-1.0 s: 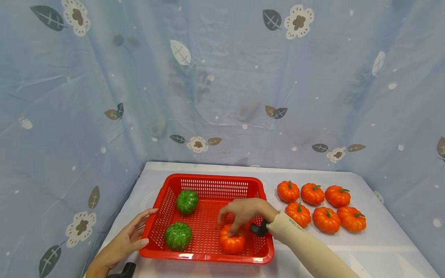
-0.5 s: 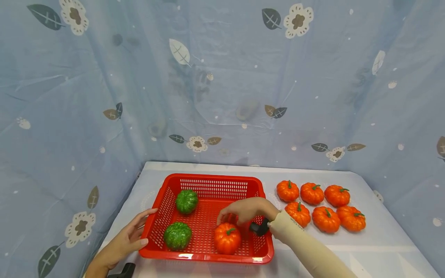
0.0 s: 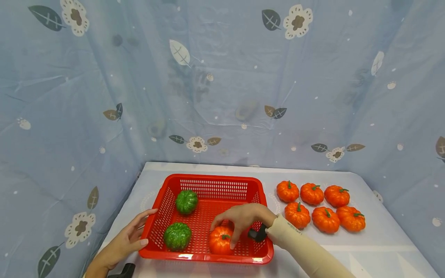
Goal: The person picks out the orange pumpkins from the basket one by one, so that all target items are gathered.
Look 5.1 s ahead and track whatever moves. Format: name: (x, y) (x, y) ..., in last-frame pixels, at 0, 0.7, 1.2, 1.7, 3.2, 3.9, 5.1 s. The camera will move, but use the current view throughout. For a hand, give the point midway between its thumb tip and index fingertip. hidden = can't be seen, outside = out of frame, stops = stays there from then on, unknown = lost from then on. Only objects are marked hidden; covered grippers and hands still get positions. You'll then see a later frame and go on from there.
small orange pumpkin: (222, 240) (221, 240) (216, 233) (222, 223) (264, 208) (285, 214) (306, 242)
right hand: (219, 240) (217, 241) (212, 234) (219, 222) (263, 207) (285, 213) (306, 239)

